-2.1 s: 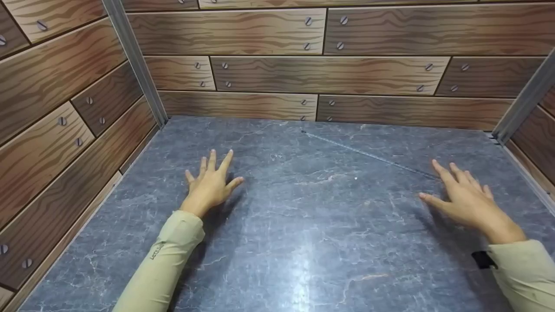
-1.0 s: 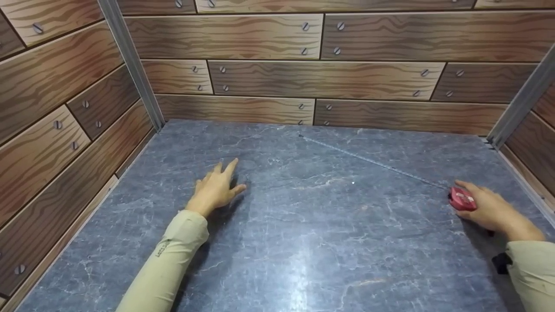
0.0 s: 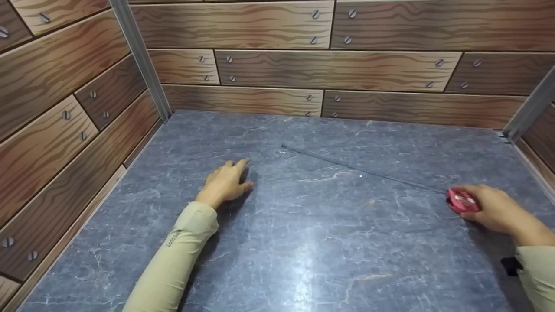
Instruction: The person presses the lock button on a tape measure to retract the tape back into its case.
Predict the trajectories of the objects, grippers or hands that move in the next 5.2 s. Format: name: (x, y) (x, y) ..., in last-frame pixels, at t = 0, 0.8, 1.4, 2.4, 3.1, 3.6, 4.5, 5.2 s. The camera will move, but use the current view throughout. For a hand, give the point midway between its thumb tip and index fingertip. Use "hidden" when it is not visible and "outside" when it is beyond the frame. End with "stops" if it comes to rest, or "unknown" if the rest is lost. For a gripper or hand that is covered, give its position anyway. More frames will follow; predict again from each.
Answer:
red tape measure: (462, 200) (442, 208) (441, 210) (456, 210) (455, 212) (448, 209) (436, 208) (437, 208)
left hand: (260, 175) (261, 179) (261, 179) (280, 172) (270, 177) (258, 181) (232, 179) (228, 177)
right hand: (461, 205) (440, 212) (438, 214) (455, 214) (453, 217) (442, 214) (428, 217) (429, 218)

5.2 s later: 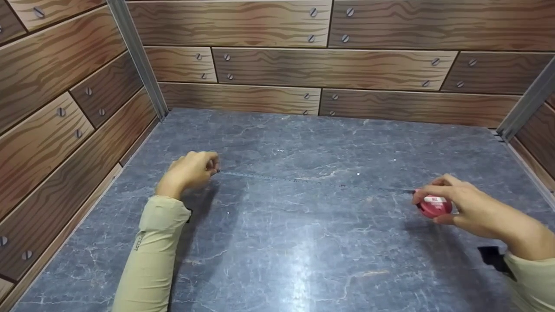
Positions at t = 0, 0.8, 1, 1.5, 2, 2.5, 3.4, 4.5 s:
red tape measure: (434, 205) (430, 198) (428, 198) (425, 198) (422, 198) (420, 198) (417, 199) (414, 200)
left hand: (226, 175) (227, 174) (229, 175) (231, 175) (233, 175) (235, 176) (239, 177) (244, 179)
right hand: (426, 215) (422, 205) (423, 203) (421, 204) (418, 204) (415, 204) (414, 204) (410, 205)

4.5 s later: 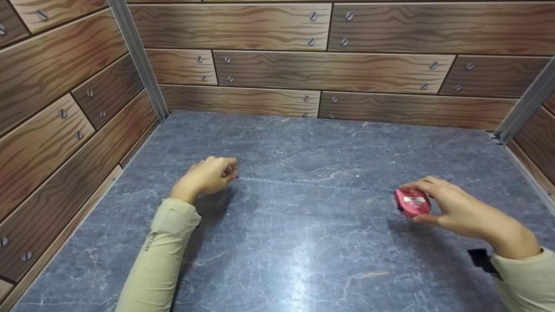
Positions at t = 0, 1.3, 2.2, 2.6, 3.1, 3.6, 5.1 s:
red tape measure: (413, 202) (410, 203) (409, 204) (407, 205) (406, 206) (404, 207) (400, 208)
left hand: (244, 180) (250, 183) (254, 183) (255, 184) (257, 185) (259, 185) (262, 189)
right hand: (409, 207) (407, 208) (406, 210) (405, 210) (403, 211) (401, 212) (398, 212)

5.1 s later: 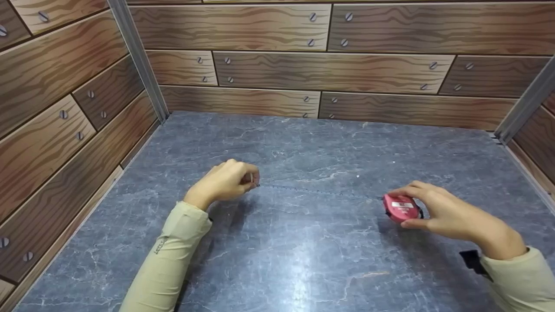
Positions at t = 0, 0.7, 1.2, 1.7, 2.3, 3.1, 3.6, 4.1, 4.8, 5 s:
red tape measure: (401, 208) (399, 208) (398, 209) (397, 210) (395, 211) (393, 212) (392, 212) (390, 213) stops
left hand: (262, 189) (264, 190) (265, 190) (267, 191) (269, 192) (271, 194) (272, 195) (274, 196) stops
right hand: (398, 212) (396, 213) (395, 214) (395, 214) (392, 214) (390, 216) (389, 217) (386, 218) stops

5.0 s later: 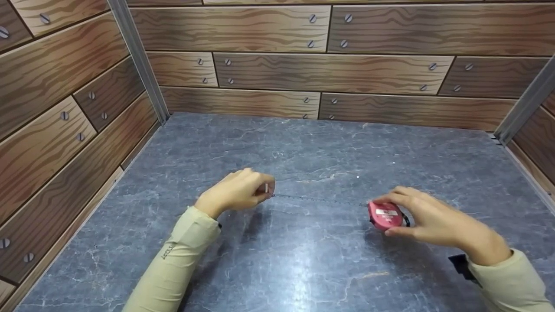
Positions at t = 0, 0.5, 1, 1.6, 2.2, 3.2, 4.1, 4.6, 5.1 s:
red tape measure: (386, 215) (382, 216) (380, 217) (379, 218) (377, 218) (371, 222) (366, 224) (363, 224) (359, 223)
left hand: (277, 198) (278, 200) (280, 201) (282, 203) (284, 205) (287, 210) stops
right hand: (383, 220) (380, 221) (377, 221) (377, 222) (375, 222) (371, 226) (367, 227) (364, 228) (361, 227)

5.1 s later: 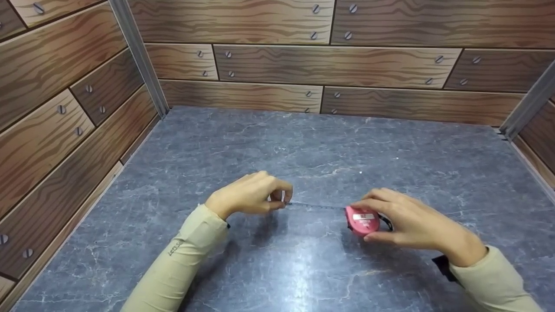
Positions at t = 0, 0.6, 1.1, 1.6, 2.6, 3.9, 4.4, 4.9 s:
red tape measure: (362, 219) (362, 218) (359, 217) (354, 218) (350, 220) (344, 220) (343, 221) (339, 221)
left hand: (292, 207) (295, 207) (298, 206) (301, 207) (306, 208) (313, 211) stops
right hand: (364, 223) (364, 223) (359, 221) (357, 224) (358, 229) (352, 230) (350, 231) (347, 231)

